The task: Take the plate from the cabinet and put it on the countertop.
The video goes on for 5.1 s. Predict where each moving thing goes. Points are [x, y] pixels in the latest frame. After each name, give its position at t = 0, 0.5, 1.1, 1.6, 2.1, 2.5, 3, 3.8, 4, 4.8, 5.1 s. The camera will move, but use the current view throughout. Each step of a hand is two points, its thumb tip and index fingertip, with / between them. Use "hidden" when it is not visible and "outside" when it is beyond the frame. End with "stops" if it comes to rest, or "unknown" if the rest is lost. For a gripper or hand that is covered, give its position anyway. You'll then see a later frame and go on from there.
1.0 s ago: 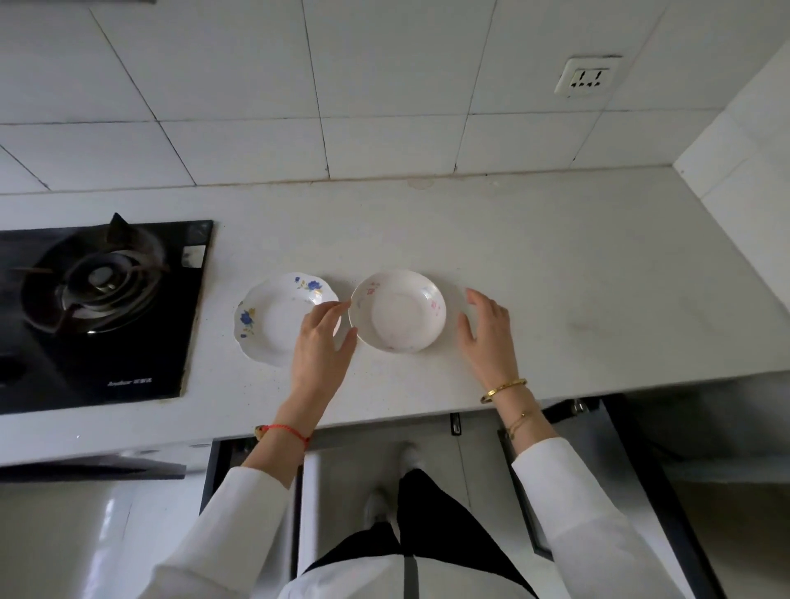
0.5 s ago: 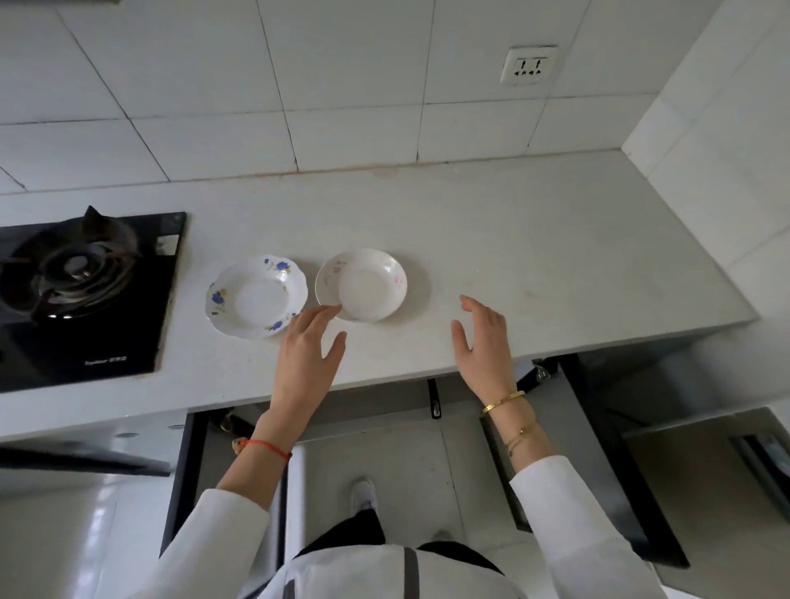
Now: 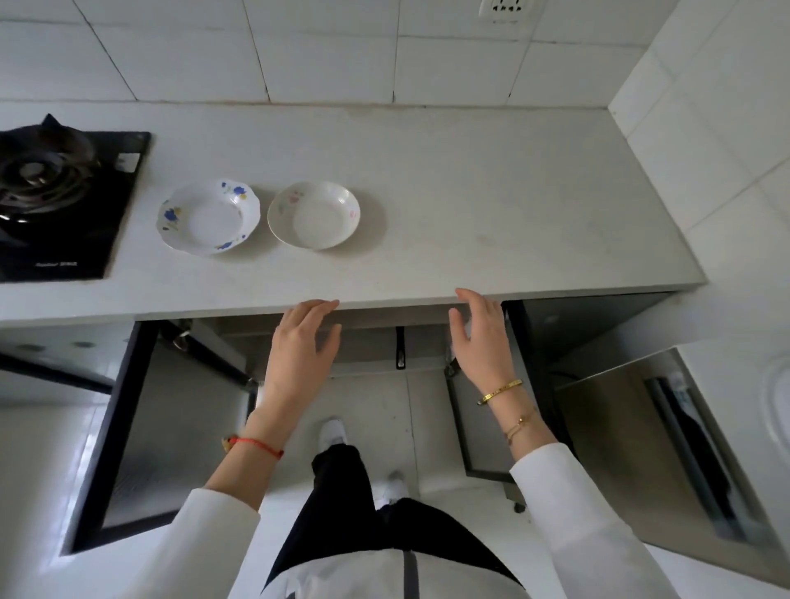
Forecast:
white plate with red-orange pattern: hidden [412, 303] [412, 303] [412, 303] [411, 298] [408, 307] [396, 322] [401, 370] [411, 374] [449, 252] [444, 199]
left hand: [334, 328]/[335, 305] [361, 341]/[361, 327] [368, 326]/[371, 316] [381, 293]/[379, 288] [391, 288]/[384, 282] [390, 301]/[386, 294] [374, 321]/[373, 314] [364, 401]/[359, 385] [367, 408]/[362, 387] [391, 291]/[383, 268] [394, 246]/[390, 230]
right hand: [453, 311]/[457, 291] [440, 337]/[441, 327] [427, 316]/[431, 308] [438, 295]/[444, 290] [434, 292]/[439, 290] [434, 302]/[433, 295] [427, 319]/[427, 311] [442, 386]/[442, 373] [452, 390]/[454, 376] [482, 282]/[491, 272] [479, 243]/[487, 232]

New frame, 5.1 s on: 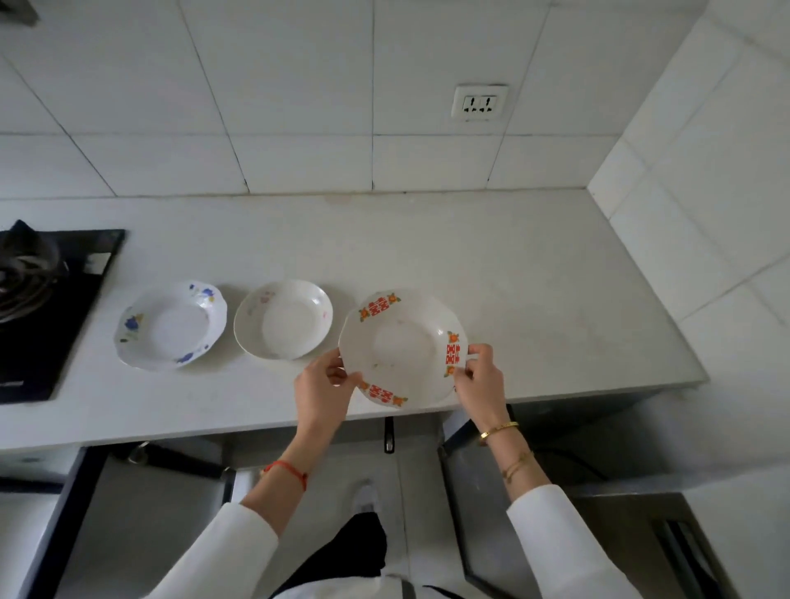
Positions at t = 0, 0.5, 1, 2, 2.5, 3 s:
white plate with red-orange pattern: [402, 350] [399, 308] [395, 304] [388, 312] stops
left hand: [359, 375]/[355, 356] [363, 330]/[362, 313] [363, 327]/[362, 317] [357, 333]/[350, 323] stops
right hand: [453, 364]/[461, 353] [445, 323]/[451, 314] [438, 315]/[445, 309] [430, 326]/[436, 317] stops

